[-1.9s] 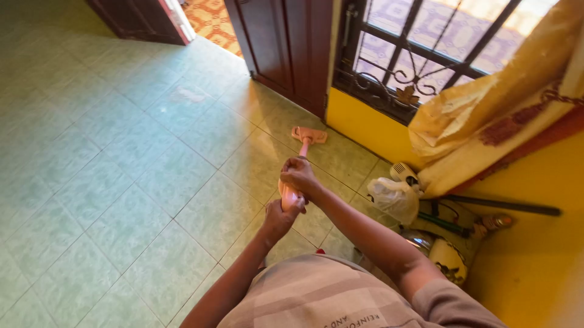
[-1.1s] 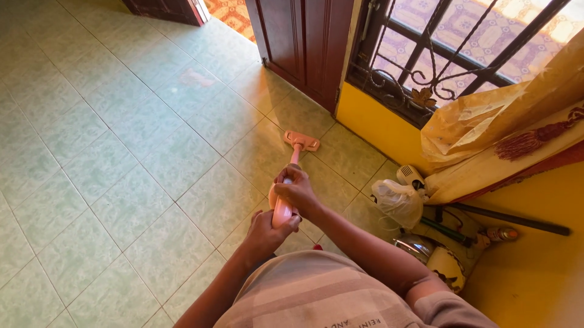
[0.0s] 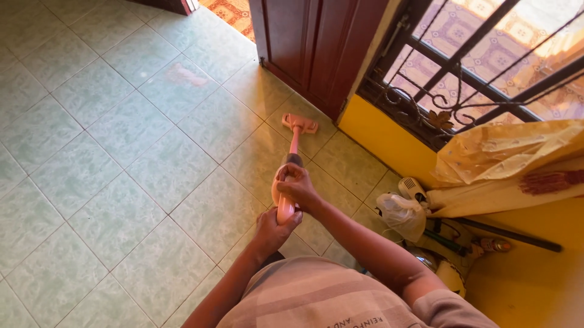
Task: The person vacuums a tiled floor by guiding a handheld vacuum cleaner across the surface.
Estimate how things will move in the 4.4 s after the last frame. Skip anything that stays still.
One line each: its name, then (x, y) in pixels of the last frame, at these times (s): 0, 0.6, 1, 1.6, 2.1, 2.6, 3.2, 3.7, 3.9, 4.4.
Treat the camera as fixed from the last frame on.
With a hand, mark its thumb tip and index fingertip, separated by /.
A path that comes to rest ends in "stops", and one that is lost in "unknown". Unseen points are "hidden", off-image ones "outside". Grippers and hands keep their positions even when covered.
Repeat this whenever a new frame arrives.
pink stick vacuum cleaner: (293, 158) (257, 103) (214, 82) (152, 30) (115, 13) outside outside outside outside outside
left hand: (299, 215)/(292, 218) (251, 151)/(251, 160) (183, 124)/(190, 133) (77, 38)/(91, 56) (40, 2)/(60, 19) outside outside outside outside outside
right hand: (281, 186)/(282, 181) (243, 127)/(245, 124) (182, 97)/(189, 104) (111, 33)/(118, 43) (84, 3)/(87, 16) outside outside outside outside outside

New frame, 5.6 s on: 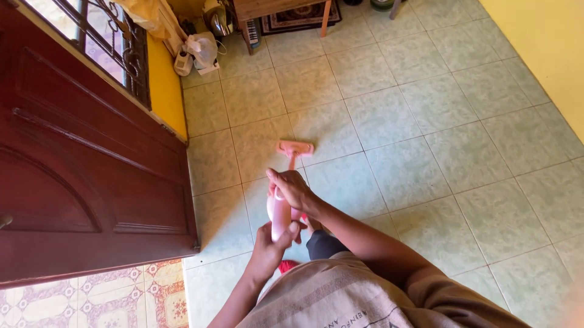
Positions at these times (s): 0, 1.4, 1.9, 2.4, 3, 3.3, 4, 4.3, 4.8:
pink stick vacuum cleaner: (280, 198) (352, 107) (384, 108) (400, 159) (414, 192) (429, 188) (454, 103) (461, 97) (464, 81)
left hand: (294, 226)/(298, 229) (359, 145)/(362, 152) (381, 148)/(381, 161) (422, 180)/(418, 198) (436, 218)/(433, 226) (455, 211)/(447, 220) (474, 140)/(464, 150) (482, 128)/(471, 144) (477, 115)/(470, 129)
right hand: (271, 172)/(275, 195) (340, 112)/(335, 130) (365, 112)/(357, 123) (397, 136)/(386, 157) (413, 168)/(401, 185) (429, 164)/(414, 184) (439, 107)/(429, 124) (438, 101)/(429, 119) (444, 84)/(433, 105)

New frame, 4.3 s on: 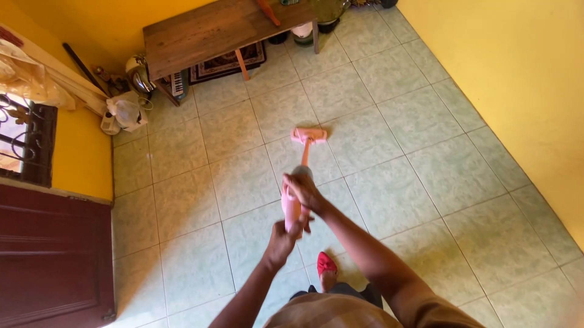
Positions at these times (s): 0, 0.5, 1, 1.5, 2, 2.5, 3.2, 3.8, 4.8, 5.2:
pink stick vacuum cleaner: (302, 172) (303, 156) (324, 197) (366, 248) (369, 271) (371, 241) (404, 151) (419, 125) (484, 161) (554, 199)
left hand: (302, 216)/(310, 225) (302, 199)/(311, 207) (322, 251)/(326, 260) (379, 315)/(380, 320) (395, 311)/(395, 314) (393, 273)/(393, 280) (415, 191)/(412, 203) (435, 162)/(429, 178) (513, 209)/(504, 222) outside
right hand: (286, 176)/(286, 190) (286, 159)/(287, 177) (305, 199)/(305, 216) (351, 243)/(346, 261) (362, 236)/(354, 254) (363, 213)/(357, 233) (382, 147)/(376, 169) (402, 123)/(395, 143) (481, 193)/(471, 176) (518, 212)/(522, 211)

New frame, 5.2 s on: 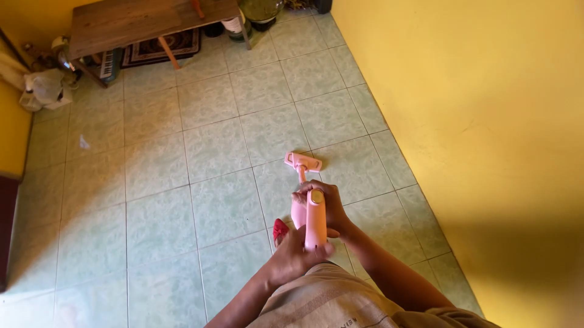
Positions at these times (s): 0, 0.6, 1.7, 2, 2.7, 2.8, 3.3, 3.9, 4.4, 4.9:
pink stick vacuum cleaner: (304, 183) (342, 202) (383, 126) (403, 144) (447, 182) (440, 178) (466, 198) (483, 165) (449, 115) (487, 139)
left hand: (330, 247)/(331, 234) (367, 277)/(355, 275) (402, 180)/(393, 180) (436, 213)/(426, 208) (489, 261)/(470, 247) (475, 245)/(460, 233) (521, 276)/(498, 258) (526, 237)/(503, 226) (481, 168)/(467, 165) (523, 201)/(513, 200)
right hand: (294, 196)/(300, 195) (324, 217)/(332, 215) (358, 145)/(367, 144) (380, 165)/(389, 164) (421, 202)/(431, 202) (416, 194)/(425, 193) (442, 214)/(452, 212) (460, 187)/(469, 186) (434, 137)/(442, 135) (454, 160)/(463, 158)

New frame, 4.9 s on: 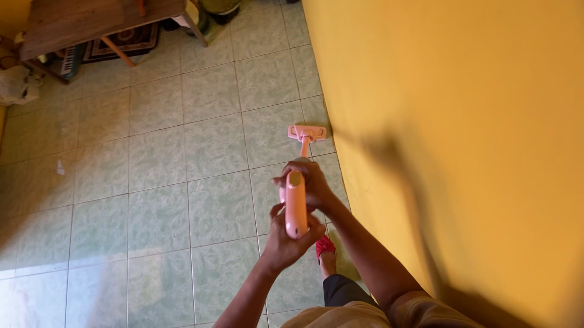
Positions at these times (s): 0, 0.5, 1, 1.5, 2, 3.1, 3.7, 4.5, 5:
pink stick vacuum cleaner: (302, 161) (291, 219) (275, 244) (276, 263) outside outside outside outside outside
left hand: (320, 232)/(313, 230) (309, 292)/(308, 291) (294, 306)/(283, 311) (296, 323)/outside outside outside outside outside outside
right hand: (276, 183)/(287, 180) (268, 228)/(281, 227) (255, 251)/(265, 249) (254, 266)/(265, 266) outside outside outside outside outside

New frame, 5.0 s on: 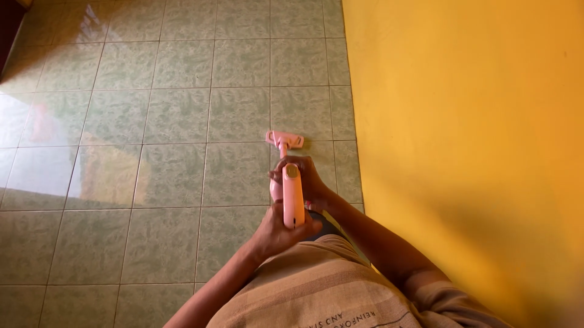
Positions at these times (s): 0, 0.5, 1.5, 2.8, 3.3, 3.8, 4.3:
pink stick vacuum cleaner: (288, 166) (295, 103) (299, 47) (272, 25) (248, 12) outside outside
left hand: (314, 226)/(303, 231) (323, 153)/(316, 155) (326, 91)/(322, 91) (298, 71)/(291, 69) (293, 47)/(284, 45) (286, 4)/(284, 0) outside
right hand: (273, 177)/(280, 177) (279, 121)/(287, 117) (281, 72)/(289, 70) (259, 48)/(266, 45) (253, 32)/(256, 29) outside outside

